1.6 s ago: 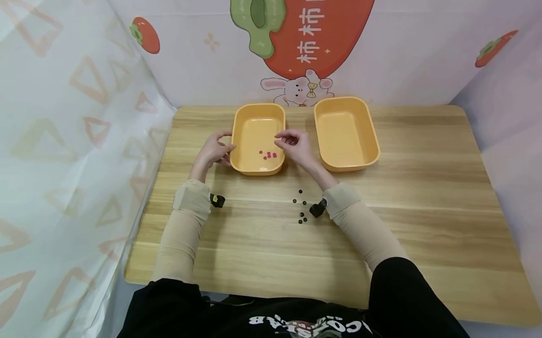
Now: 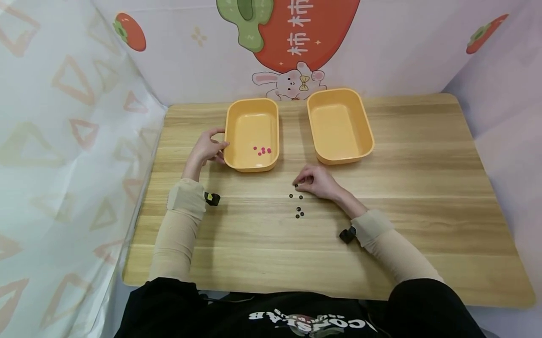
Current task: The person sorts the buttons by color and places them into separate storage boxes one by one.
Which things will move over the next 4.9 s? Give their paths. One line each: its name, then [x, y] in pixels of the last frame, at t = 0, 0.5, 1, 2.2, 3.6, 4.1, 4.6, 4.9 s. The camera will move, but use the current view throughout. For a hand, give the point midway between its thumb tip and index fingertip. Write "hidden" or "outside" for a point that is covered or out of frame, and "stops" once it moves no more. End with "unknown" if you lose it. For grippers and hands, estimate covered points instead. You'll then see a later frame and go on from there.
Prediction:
small black button: [296, 186] [299, 187] [298, 186] [329, 147] [323, 137] stops
right hand: [295, 187] [299, 187] [298, 186] [328, 148] [332, 122] [327, 142] [318, 169] [309, 183]

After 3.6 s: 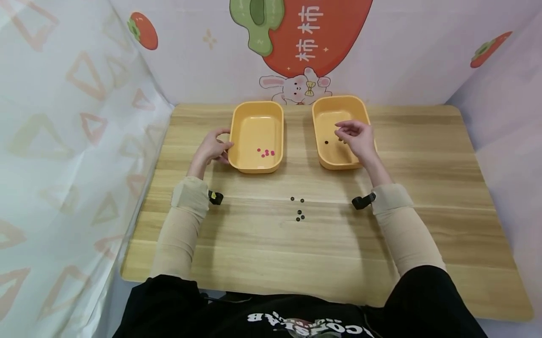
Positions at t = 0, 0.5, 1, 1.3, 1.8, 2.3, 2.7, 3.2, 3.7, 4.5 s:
small black button: [302, 200] [302, 200] [302, 200] [302, 200] [302, 200] [302, 199] [303, 200] [305, 194] [303, 193] [323, 179]
right hand: [336, 127] [331, 147] [321, 173] [312, 187] [301, 200] [301, 202] [303, 202] [305, 195] [304, 195] [323, 181]

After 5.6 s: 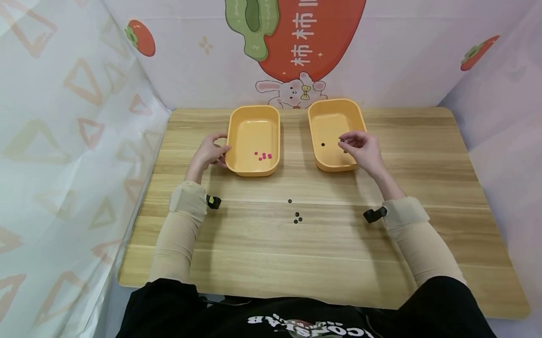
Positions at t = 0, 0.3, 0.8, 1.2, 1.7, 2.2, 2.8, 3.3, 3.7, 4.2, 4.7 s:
small black button: [342, 141] [342, 137] [332, 152] stops
small black button: [290, 201] [290, 201] [290, 201] [290, 201] [290, 201] [290, 201] [290, 201] [289, 201] [291, 202] [293, 195] [301, 192]
right hand: [341, 140] [341, 137] [341, 138] [336, 146] [315, 169] [297, 190] [289, 201] [290, 203] [291, 203] [293, 198] [302, 194]

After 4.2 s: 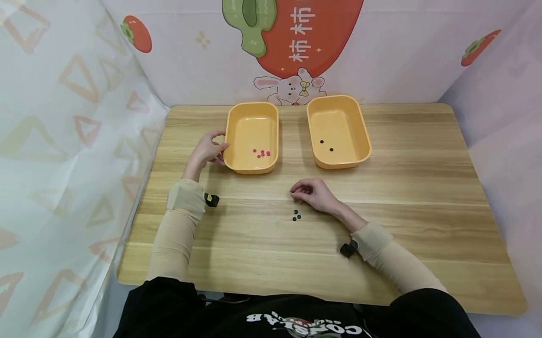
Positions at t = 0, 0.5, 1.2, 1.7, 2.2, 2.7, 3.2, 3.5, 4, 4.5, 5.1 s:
small black button: [291, 192] [300, 190] [315, 161] [329, 146] [329, 157] stops
right hand: [291, 195] [300, 191] [315, 163] [329, 145] [338, 133] [330, 149] [306, 186] [295, 209] [295, 213] stops

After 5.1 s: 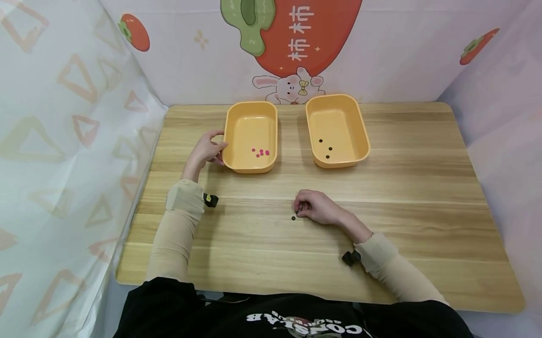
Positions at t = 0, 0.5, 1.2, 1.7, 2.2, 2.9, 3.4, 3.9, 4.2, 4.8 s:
small black button: [296, 212] [299, 200] [309, 187] [328, 169] [342, 144] [343, 131] [332, 153] stops
right hand: [296, 215] [299, 202] [309, 190] [329, 171] [342, 145] [342, 130] [337, 135] [318, 164] [309, 185] [301, 205]

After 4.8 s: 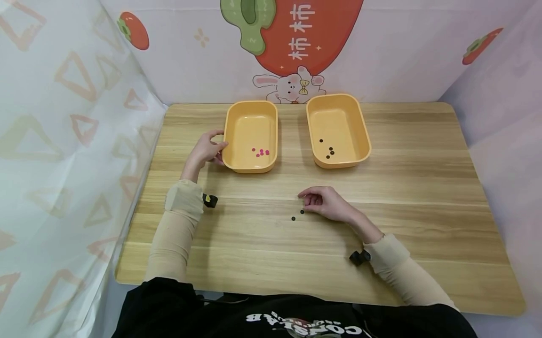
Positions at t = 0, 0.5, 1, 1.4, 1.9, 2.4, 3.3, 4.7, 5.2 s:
small black button: [302, 212] [301, 211] [302, 213] [301, 203] [305, 199] [317, 191] [342, 144] [332, 141] [332, 141]
right hand: [301, 205] [301, 212] [302, 216] [301, 207] [305, 202] [317, 193] [340, 145] [333, 137] [320, 169]

